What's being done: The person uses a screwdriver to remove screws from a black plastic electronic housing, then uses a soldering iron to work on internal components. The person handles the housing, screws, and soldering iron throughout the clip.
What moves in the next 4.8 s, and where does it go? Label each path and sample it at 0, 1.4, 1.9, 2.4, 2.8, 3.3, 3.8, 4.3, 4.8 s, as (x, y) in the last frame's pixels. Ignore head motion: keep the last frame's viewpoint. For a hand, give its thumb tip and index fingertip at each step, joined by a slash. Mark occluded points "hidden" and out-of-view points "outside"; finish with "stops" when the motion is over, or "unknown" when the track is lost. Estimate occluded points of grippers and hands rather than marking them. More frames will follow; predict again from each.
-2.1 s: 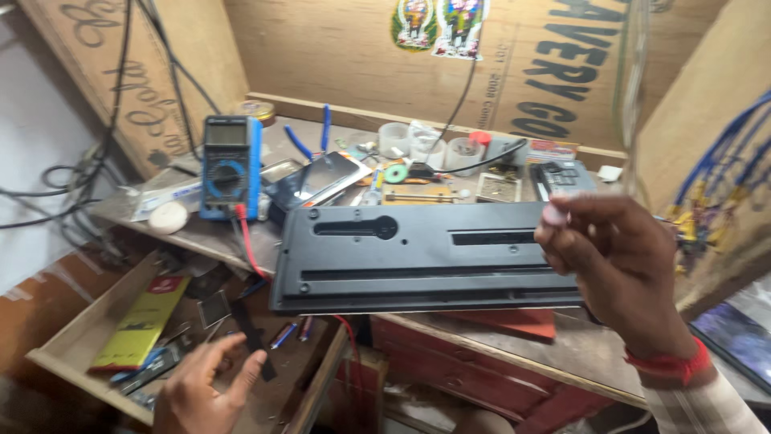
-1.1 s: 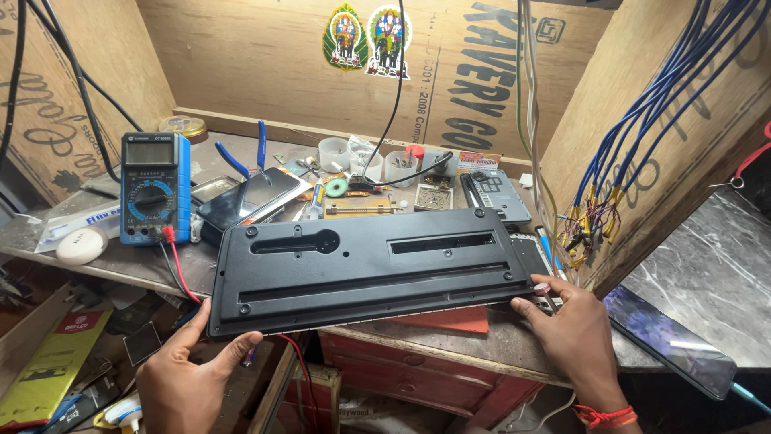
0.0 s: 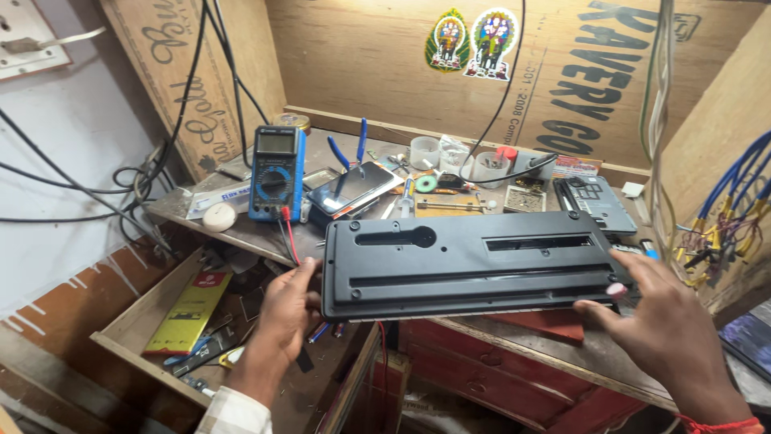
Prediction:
black plastic keyboard housing: (470, 264) (473, 268) (480, 268) (480, 265) (468, 270) (446, 262) stops
silver screwdriver with pink cap: (619, 295) (473, 257) (468, 253) (504, 219) (682, 305) (705, 312) (612, 274) (607, 274) (590, 265)
left hand: (309, 261)/(329, 263) (311, 248)/(349, 264) (333, 240)/(348, 269) (333, 237)/(342, 264) (321, 233)/(340, 258) (314, 217)/(311, 247) (316, 216)/(313, 246) stops
right hand: (578, 307)/(618, 249) (455, 317)/(427, 219) (453, 319)/(431, 219) (490, 233)/(476, 199) (690, 275)/(642, 282) (719, 294)/(740, 275) (626, 259)/(667, 244) (615, 259)/(651, 245) (581, 262)/(619, 229)

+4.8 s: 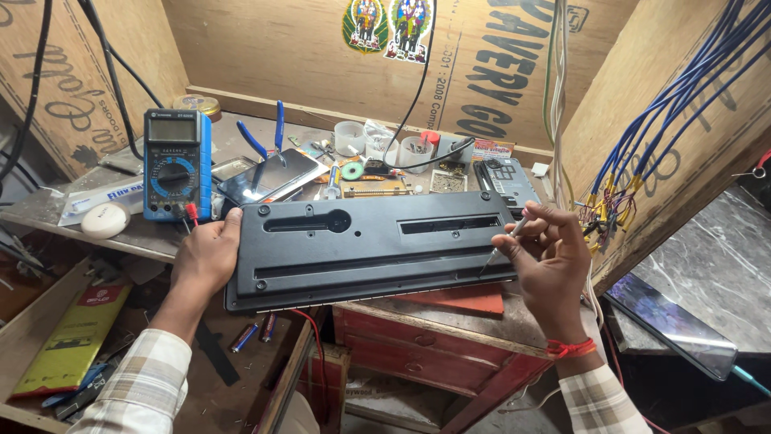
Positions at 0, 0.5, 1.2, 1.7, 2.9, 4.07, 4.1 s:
left hand: (237, 209)/(238, 240) (235, 208)/(236, 238) (458, 293)/(451, 226) (446, 299)/(452, 240) stops
right hand: (498, 240)/(527, 208) (506, 241)/(530, 202) (502, 242)/(531, 203) (498, 251)/(527, 207) (483, 256)/(502, 211) (493, 246)/(518, 202) (492, 246)/(519, 202)

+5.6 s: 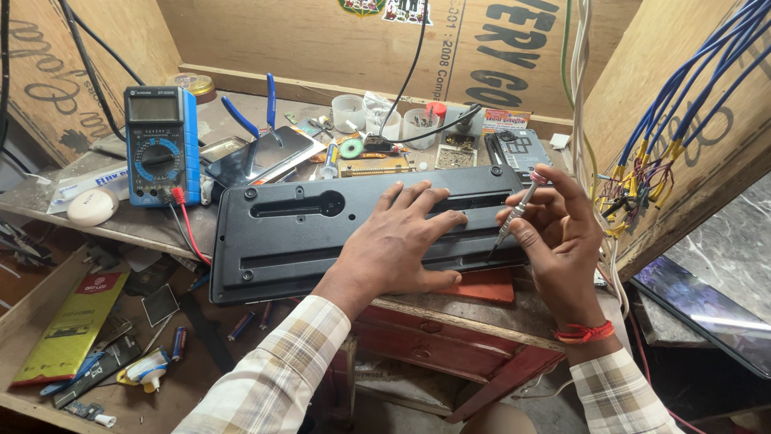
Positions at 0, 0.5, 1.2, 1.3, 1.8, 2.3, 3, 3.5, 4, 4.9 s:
left hand: (454, 282)/(461, 217) (457, 280)/(461, 216) (472, 276)/(470, 208) (470, 278)/(469, 210) (470, 276)/(475, 211) (468, 280)/(477, 221) (470, 278)/(478, 221) (472, 275)/(477, 218) (472, 271)/(477, 217) (464, 281)/(469, 214)
right hand: (510, 222)/(540, 169) (513, 215)/(551, 161) (513, 213)/(543, 166) (515, 213)/(546, 167) (527, 209)/(570, 161) (508, 217)/(545, 169) (504, 218)/(541, 163) stops

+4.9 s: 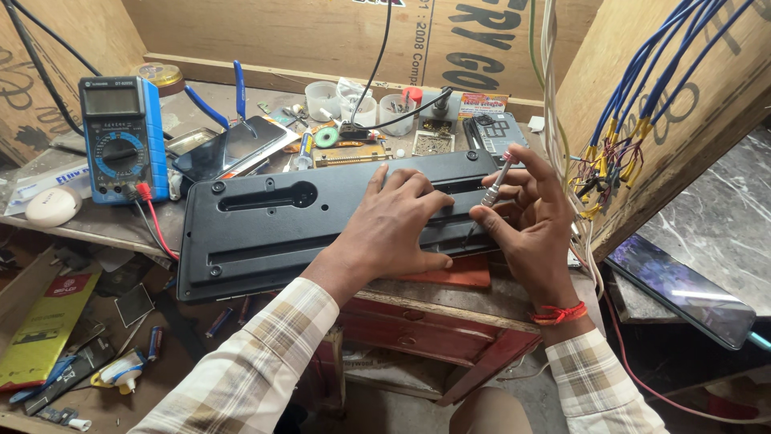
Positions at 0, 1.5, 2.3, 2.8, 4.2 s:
black plastic keyboard housing: (346, 222) (347, 222) (347, 224) (350, 220) (360, 216)
silver screwdriver with pink cap: (489, 197) (536, 184) (592, 181) (538, 207) (515, 207)
left hand: (443, 268)/(447, 201) (450, 261)/(433, 191) (447, 261)/(433, 197) (351, 283)/(315, 238) (248, 267)/(200, 240)
right hand: (479, 208)/(512, 145) (526, 191)/(585, 146) (573, 194)/(652, 175) (526, 198)/(546, 167) (497, 196)/(506, 192)

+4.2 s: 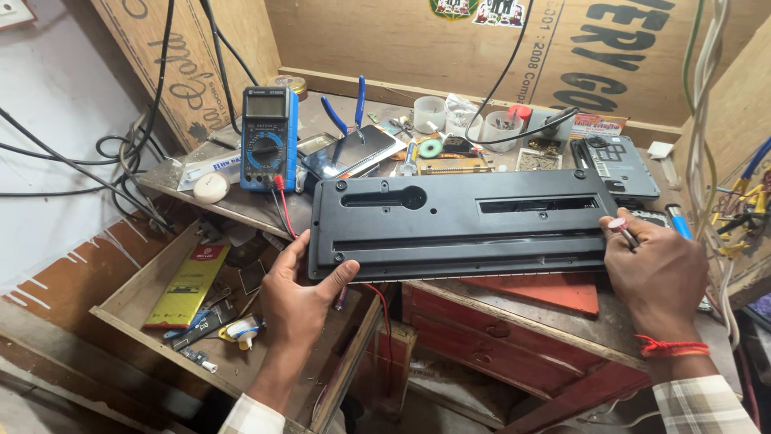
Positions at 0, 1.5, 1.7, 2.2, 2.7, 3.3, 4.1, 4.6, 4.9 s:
silver screwdriver with pink cap: (628, 236) (609, 198) (610, 209) (598, 212) (580, 222) (583, 225) (584, 222) stops
left hand: (355, 261)/(314, 231) (347, 241)/(315, 245) (347, 242)/(314, 244) (346, 243)/(312, 245) (347, 242)/(313, 244) (345, 244)/(310, 245) (345, 242)/(311, 243) (347, 240)/(313, 243) (357, 241)/(288, 236)
right hand: (607, 222)/(618, 219) (594, 200)/(642, 144) (592, 202)/(638, 161) (579, 209)/(624, 172) (581, 221)/(593, 186) (574, 230)/(600, 190) (579, 226)/(608, 187) (586, 227)/(620, 188) (584, 226)/(611, 186)

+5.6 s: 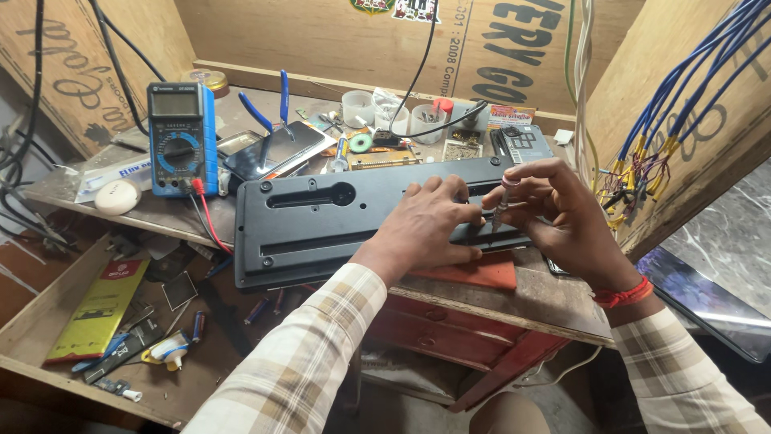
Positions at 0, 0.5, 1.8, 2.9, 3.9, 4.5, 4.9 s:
silver screwdriver with pink cap: (500, 210) (494, 207) (517, 201) (546, 221) (602, 217) (634, 223) (598, 208)
left hand: (474, 260)/(476, 222) (477, 261)/(479, 223) (474, 259)/(475, 229) (477, 263)/(482, 228) (480, 261)/(481, 225) (492, 257)/(483, 202) (454, 261)/(444, 231)
right hand: (509, 216)/(512, 178) (484, 225)/(501, 186) (517, 197)/(544, 164) (541, 218)/(591, 209) (601, 218)/(653, 216) (635, 231)/(707, 225) (591, 216)/(662, 199)

